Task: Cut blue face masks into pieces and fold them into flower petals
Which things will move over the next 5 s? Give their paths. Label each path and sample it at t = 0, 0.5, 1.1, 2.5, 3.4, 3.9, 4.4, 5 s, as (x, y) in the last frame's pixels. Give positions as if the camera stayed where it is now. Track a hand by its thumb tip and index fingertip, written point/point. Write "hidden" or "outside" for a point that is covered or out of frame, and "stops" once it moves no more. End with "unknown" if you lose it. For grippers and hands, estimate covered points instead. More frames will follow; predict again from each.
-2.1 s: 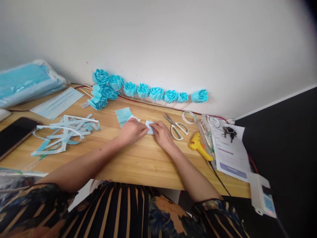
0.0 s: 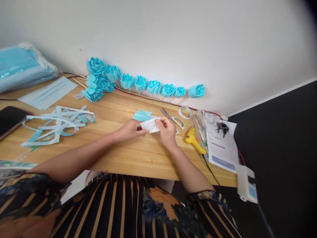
blue mask fabric piece: (142, 116) (142, 116) (134, 114) (120, 99) stops
white mask fabric piece: (151, 125) (163, 114) (161, 116) (150, 120) (149, 121) (149, 122) (148, 121) (151, 122)
right hand: (159, 119)/(157, 121) (169, 112)/(171, 109) (167, 113)/(170, 108) (155, 121)/(154, 116) (155, 120)/(149, 116) (150, 117)/(149, 117) (151, 116)/(149, 117) (153, 118)/(151, 119)

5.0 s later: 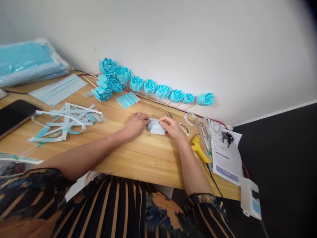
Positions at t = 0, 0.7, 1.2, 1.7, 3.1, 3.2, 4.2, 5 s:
blue mask fabric piece: (128, 100) (128, 100) (128, 100) (128, 100) (128, 100) (128, 100) (141, 104) (153, 123)
left hand: (147, 123)/(151, 123) (141, 119)/(151, 116) (144, 128)/(152, 133) (141, 122)/(152, 122) (150, 136)/(156, 131) (151, 137)/(156, 131) (138, 106)/(137, 108) (154, 123)/(154, 122)

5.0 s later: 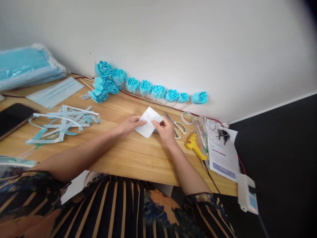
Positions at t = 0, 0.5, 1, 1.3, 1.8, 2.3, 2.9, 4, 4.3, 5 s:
left hand: (149, 123)/(150, 122) (141, 112)/(146, 114) (144, 122)/(149, 107) (147, 125)/(148, 108) (149, 125)/(145, 128) (148, 126)/(146, 129) (148, 124)/(146, 126) (147, 117)/(143, 118) (146, 116)/(143, 117) (148, 122)/(146, 124)
right hand: (153, 121)/(153, 120) (150, 126)/(143, 124) (149, 126)/(151, 111) (150, 124)/(147, 118) (152, 123)/(149, 116) (151, 122)/(151, 123) (149, 125)/(149, 122) (153, 121)/(151, 112) (152, 121)/(151, 115) (152, 123)/(153, 112)

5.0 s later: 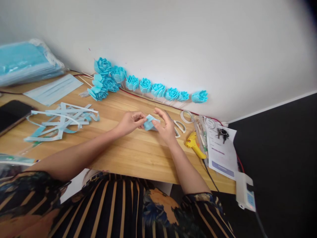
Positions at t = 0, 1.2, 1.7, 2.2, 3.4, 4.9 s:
blue mask fabric piece: (150, 122) (152, 124) (151, 125) (152, 120) (146, 117) (152, 125)
left hand: (148, 120)/(146, 122) (148, 123)/(145, 126) (148, 123)/(147, 124) (147, 119)/(145, 121) (145, 115)/(143, 116) (149, 127)/(145, 130)
right hand: (152, 121)/(154, 110) (157, 117)/(155, 117) (156, 117)/(154, 119) (150, 123)/(152, 113) (149, 122)/(148, 118) (158, 117)/(158, 119)

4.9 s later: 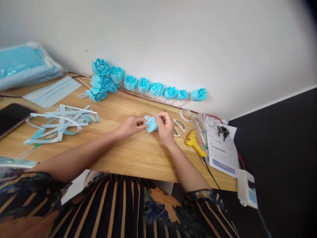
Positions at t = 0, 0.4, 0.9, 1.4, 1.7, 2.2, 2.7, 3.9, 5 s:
blue mask fabric piece: (152, 124) (147, 130) (149, 119) (145, 117) (145, 117) (143, 117) (145, 121) (136, 109) (133, 107)
white-handled scissors: (175, 124) (175, 124) (175, 124) (175, 124) (175, 124) (175, 124) (175, 124) (172, 122) (146, 142)
left hand: (149, 126)/(144, 129) (150, 125)/(149, 124) (145, 117)/(142, 118) (143, 114)/(139, 115) (143, 114)/(141, 115) (145, 118)/(144, 116) (148, 124)/(146, 120) (138, 108)/(138, 107) (135, 106)/(135, 105)
right hand: (157, 116)/(157, 118) (149, 121)/(148, 123) (150, 121)/(151, 112) (150, 121)/(149, 114) (149, 122)/(149, 115) (148, 122)/(147, 116) (149, 120)/(148, 121) (174, 123)/(176, 122) (156, 133)/(144, 132)

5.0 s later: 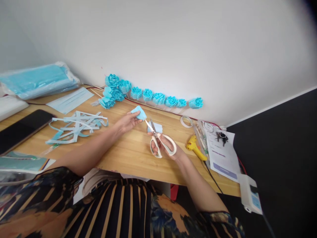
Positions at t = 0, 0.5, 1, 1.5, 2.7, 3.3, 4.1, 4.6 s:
blue mask fabric piece: (139, 113) (142, 115) (139, 114) (142, 115) (141, 116) (141, 116) (141, 117) (144, 119)
white-handled scissors: (156, 136) (154, 132) stops
left hand: (141, 112)/(140, 112) (144, 115)/(144, 114) (141, 112)/(141, 112) (144, 114)/(144, 115) (145, 115)/(144, 116) (144, 114)/(143, 116) (146, 115)/(144, 118) (147, 118)/(147, 120)
right hand: (160, 134)/(149, 135) (157, 132)/(147, 132) (157, 129)/(146, 129) (158, 130)/(146, 129) (156, 129)/(146, 131) (154, 129)/(145, 130) (155, 131)/(147, 126) (154, 129)/(148, 129)

